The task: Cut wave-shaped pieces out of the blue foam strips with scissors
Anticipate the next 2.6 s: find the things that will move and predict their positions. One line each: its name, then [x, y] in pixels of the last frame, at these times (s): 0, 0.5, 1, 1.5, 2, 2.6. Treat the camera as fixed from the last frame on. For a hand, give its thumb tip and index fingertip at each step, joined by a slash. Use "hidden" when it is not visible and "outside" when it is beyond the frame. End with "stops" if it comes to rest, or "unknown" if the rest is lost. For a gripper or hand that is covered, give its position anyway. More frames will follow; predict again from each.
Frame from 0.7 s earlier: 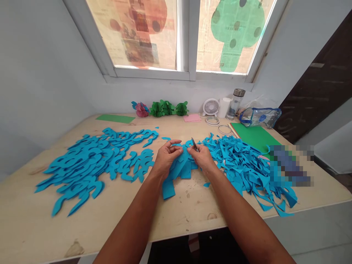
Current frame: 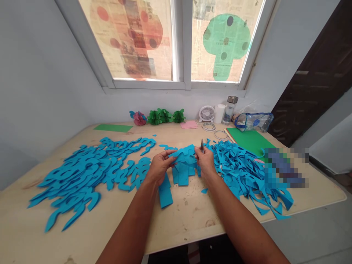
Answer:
small black scissors: [202, 146] [204, 144] [201, 146] [191, 150] [191, 149] [194, 149]
rectangular blue foam strip: [185, 155] [187, 154] [181, 149] [176, 148] [179, 146] [180, 149]
left hand: [180, 156]/[177, 152] [185, 164]/[181, 163] [185, 157]/[181, 158] [179, 151]/[178, 156] [184, 153]/[182, 155] [183, 153]/[179, 162]
right hand: [195, 147]/[196, 151] [197, 146]/[198, 148] [193, 146]/[197, 148] [185, 152]/[188, 159] [184, 153]/[187, 159] [186, 150]/[188, 155]

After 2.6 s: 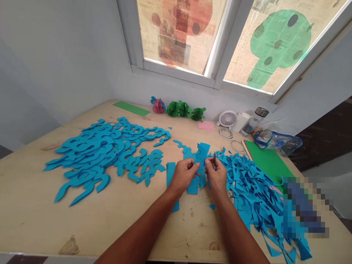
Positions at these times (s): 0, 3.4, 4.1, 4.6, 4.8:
left hand: [203, 163]/[196, 171] [208, 153]/[198, 160] [206, 155]/[200, 163] stops

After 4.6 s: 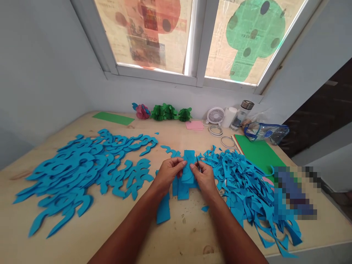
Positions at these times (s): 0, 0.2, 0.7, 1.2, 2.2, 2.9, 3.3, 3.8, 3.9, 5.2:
left hand: [189, 160]/[186, 167] [190, 162]/[187, 168] [192, 163]/[188, 171] [191, 166]/[189, 171] [191, 166]/[187, 174] [190, 166]/[185, 175] [190, 167]/[185, 175] [187, 163]/[182, 173] [187, 163]/[182, 173] [189, 166]/[185, 173]

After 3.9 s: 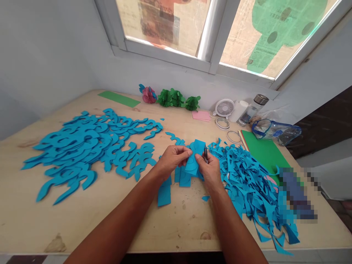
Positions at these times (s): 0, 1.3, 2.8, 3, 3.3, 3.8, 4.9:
blue wave-shaped template piece: [194, 160] [193, 160] [192, 159] [191, 151] [189, 148] stops
rectangular blue foam strip: [195, 157] [195, 157] [194, 156] [192, 148] [189, 145] [187, 143] [190, 145]
left hand: [194, 152]/[188, 161] [195, 155]/[190, 161] [193, 154]/[188, 161] [191, 148]/[186, 156] [188, 144]/[184, 150] [186, 142]/[183, 148] [187, 146]/[185, 150]
right hand: [195, 154]/[202, 163] [196, 154]/[200, 160] [195, 155]/[200, 162] [196, 154]/[197, 160] stops

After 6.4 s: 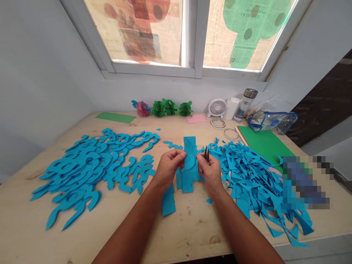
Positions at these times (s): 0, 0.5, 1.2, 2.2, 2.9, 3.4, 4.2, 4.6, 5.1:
small black scissors: [207, 155] [206, 155] [209, 154] [204, 158] [208, 155] [203, 156] [194, 163] stops
blue wave-shaped template piece: [189, 158] [191, 158] [182, 150] hidden [162, 142] [157, 150] stops
rectangular blue foam strip: [190, 154] [192, 155] [194, 154] [195, 156] [196, 154] [191, 158] [175, 150] stops
left hand: [188, 153]/[185, 161] [190, 154]/[186, 163] [182, 151]/[182, 157] [194, 159]/[188, 157] [160, 150]/[161, 148] [191, 159]/[186, 166] [184, 153]/[184, 155] [187, 153]/[187, 157] [187, 153]/[187, 158]
right hand: [197, 156]/[196, 161] [195, 157]/[196, 161] [198, 154]/[200, 158] [190, 160]/[197, 165] [198, 155]/[200, 157] [193, 157]/[196, 161] [193, 156]/[189, 165] stops

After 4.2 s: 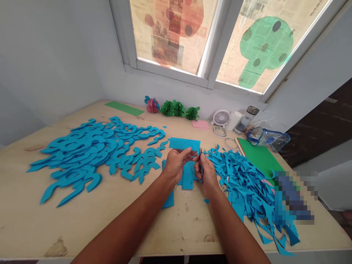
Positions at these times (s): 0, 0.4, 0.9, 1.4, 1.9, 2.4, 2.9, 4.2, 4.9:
left hand: [194, 149]/[192, 151] [197, 149]/[195, 153] [197, 149]/[195, 154] [196, 150]/[195, 155] [197, 150]/[195, 155] [197, 150]/[195, 154] [198, 151]/[195, 157] [199, 152]/[195, 163] [199, 152]/[195, 161]

